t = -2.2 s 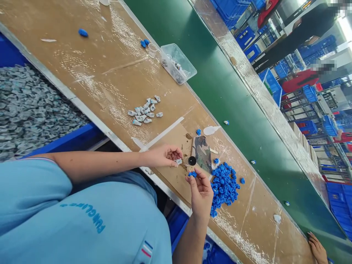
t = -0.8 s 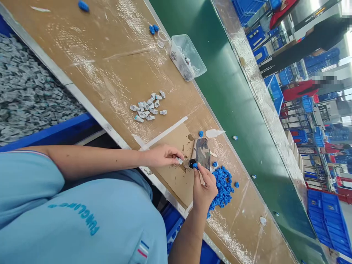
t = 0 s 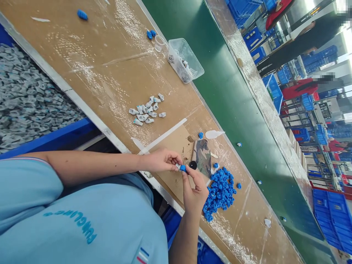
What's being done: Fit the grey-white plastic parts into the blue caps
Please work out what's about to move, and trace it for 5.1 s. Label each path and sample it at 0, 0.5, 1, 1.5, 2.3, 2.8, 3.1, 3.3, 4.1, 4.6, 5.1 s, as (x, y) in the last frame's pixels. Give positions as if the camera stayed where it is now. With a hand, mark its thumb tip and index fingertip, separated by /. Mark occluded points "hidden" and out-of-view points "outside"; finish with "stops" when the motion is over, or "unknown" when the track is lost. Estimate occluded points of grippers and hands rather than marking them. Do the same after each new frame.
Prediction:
blue plastic cap: (183, 168) (181, 169) (184, 171) (186, 176) (188, 178) (190, 184) (203, 177) (221, 134) (230, 123) stops
grey-white plastic part: (178, 166) (177, 169) (180, 170) (183, 175) (184, 177) (188, 182) (198, 174) (216, 132) (230, 124) stops
blue plastic cap: hidden hidden hidden hidden hidden hidden hidden hidden (217, 192) (205, 181) (200, 178)
left hand: (178, 172)/(181, 166) (180, 175)/(181, 167) (182, 174)/(180, 169) (182, 178)/(174, 178) (180, 178)/(176, 178) (176, 176)/(180, 180) (182, 167)/(184, 167) (202, 128)/(200, 127) (200, 100)/(200, 98) (163, 117)/(164, 117) (180, 165)/(182, 159)
right hand: (185, 174)/(185, 167) (182, 174)/(183, 168) (180, 175)/(182, 169) (179, 180)/(182, 173) (179, 180)/(181, 174) (181, 185)/(179, 183) (196, 189)/(196, 184) (217, 191)/(215, 190) (215, 193)/(217, 190) (205, 185)/(206, 180) (200, 181)/(202, 175)

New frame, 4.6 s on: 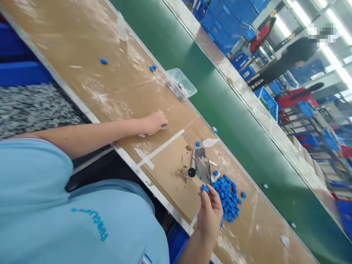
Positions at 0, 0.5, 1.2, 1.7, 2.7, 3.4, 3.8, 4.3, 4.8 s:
blue plastic cap: (205, 188) (199, 185) (202, 187) (200, 180) (197, 175) (183, 177) (180, 181) stops
grey-white plastic part: hidden (177, 165) (181, 173) (180, 172) (181, 174) (179, 176) (178, 181) stops
left hand: (163, 130)/(165, 130) (179, 171)/(181, 166) (179, 174)/(185, 175) (179, 174)/(182, 172) (178, 177)/(182, 173) (179, 180)/(183, 174) (177, 183)/(184, 177) stops
right hand: (205, 192)/(207, 187) (199, 188)/(201, 183) (199, 189)/(201, 182) (199, 184)/(200, 178) (198, 179)/(199, 175) (184, 181)/(186, 176) (181, 186)/(181, 180) (180, 185)/(182, 179) (178, 185)/(178, 180)

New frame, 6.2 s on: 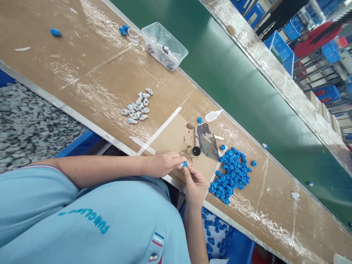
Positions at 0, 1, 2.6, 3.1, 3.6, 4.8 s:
blue plastic cap: (185, 164) (184, 164) (213, 90) (212, 96) stops
grey-white plastic part: (182, 164) (181, 165) hidden (209, 94) stops
left hand: (180, 167)/(187, 163) (180, 167)/(187, 163) (209, 98)/(210, 96) (154, 111)/(155, 113) (157, 107)/(163, 108) (183, 153)/(187, 148)

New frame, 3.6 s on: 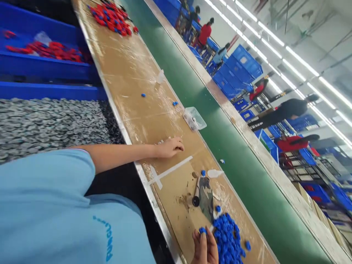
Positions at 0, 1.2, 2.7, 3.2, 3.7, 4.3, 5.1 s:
blue plastic cap: hidden (201, 206) (186, 201) (184, 204) (184, 206) (184, 205) (181, 214)
grey-white plastic part: hidden (186, 191) (184, 198) (183, 201) (183, 202) (184, 202) (183, 209)
left hand: (179, 151)/(182, 153) (187, 197)/(189, 194) (182, 207)/(185, 198) (182, 210)/(186, 201) (184, 208)/(185, 202) (184, 209)/(176, 210) (179, 209)/(183, 214)

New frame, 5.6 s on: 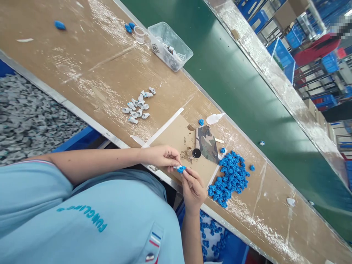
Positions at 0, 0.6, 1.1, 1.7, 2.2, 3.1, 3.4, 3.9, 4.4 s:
blue plastic cap: (181, 169) (181, 169) (180, 170) (180, 169) (183, 168) (224, 87) (223, 95) stops
grey-white plastic part: (177, 168) (176, 167) (176, 168) (177, 169) (181, 169) (212, 111) (221, 95) stops
blue plastic cap: hidden hidden hidden hidden hidden hidden (226, 177) (215, 172) (202, 167)
left hand: (181, 168)/(180, 168) (183, 170)/(178, 167) (180, 171)/(177, 169) (181, 171)/(177, 169) (181, 170)/(181, 167) (214, 90)/(210, 93) (202, 91)/(202, 89) (148, 119)/(149, 118) (176, 155)/(178, 149)
right hand: (183, 176)/(183, 172) (180, 174)/(181, 172) (179, 175)/(179, 174) (179, 175)/(180, 173) (181, 173)/(182, 170) (222, 170)/(223, 170) (224, 174)/(226, 171) (214, 173)/(217, 168) (201, 170)/(203, 161)

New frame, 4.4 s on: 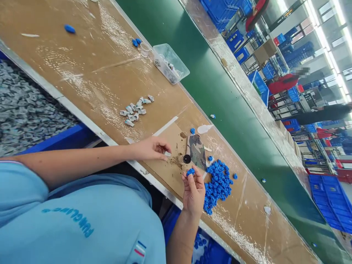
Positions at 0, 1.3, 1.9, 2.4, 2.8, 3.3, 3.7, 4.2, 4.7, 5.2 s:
blue plastic cap: (191, 172) (189, 160) (191, 164) (175, 165) (173, 168) (174, 166) (172, 167) (175, 166) (175, 171) (172, 173)
grey-white plastic part: (167, 154) (173, 153) (174, 160) (172, 164) (170, 168) (171, 166) (170, 166) (172, 166) (171, 172) (170, 173)
left hand: (168, 159)/(170, 154) (173, 159)/(178, 154) (174, 164)/(174, 159) (171, 168)/(174, 162) (171, 173)/(174, 164) (174, 169)/(174, 161) (173, 170)/(175, 163) (170, 169)/(175, 168) (168, 174)/(179, 171) (165, 175)/(176, 174)
right hand: (190, 175)/(193, 167) (192, 165)/(191, 160) (191, 167)/(193, 161) (177, 169)/(177, 162) (174, 173)/(173, 167) (173, 172)/(174, 164) (172, 173)/(173, 164) (174, 171)/(176, 164) (173, 175)/(174, 169) (171, 178)/(171, 171)

